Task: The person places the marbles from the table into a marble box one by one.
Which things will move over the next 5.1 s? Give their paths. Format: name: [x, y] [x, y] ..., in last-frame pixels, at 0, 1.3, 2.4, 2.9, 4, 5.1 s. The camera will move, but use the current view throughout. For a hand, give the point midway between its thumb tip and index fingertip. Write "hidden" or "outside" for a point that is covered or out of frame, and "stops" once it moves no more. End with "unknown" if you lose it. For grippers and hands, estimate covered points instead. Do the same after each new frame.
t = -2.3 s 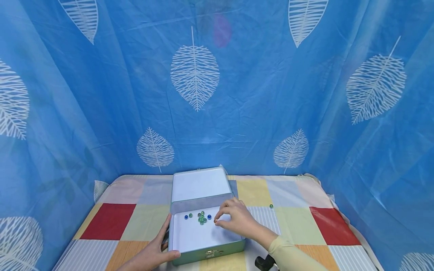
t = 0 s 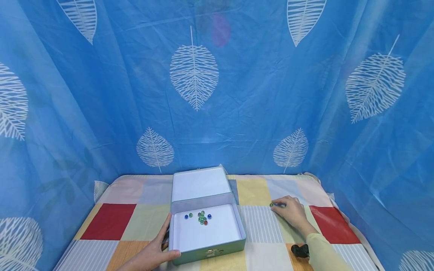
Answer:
green glass marble: [271, 205] [271, 205] [271, 205] [260, 203] [239, 200] [220, 213]
right hand: [274, 207] [273, 207] [273, 208] [263, 205] [240, 201] [221, 216]

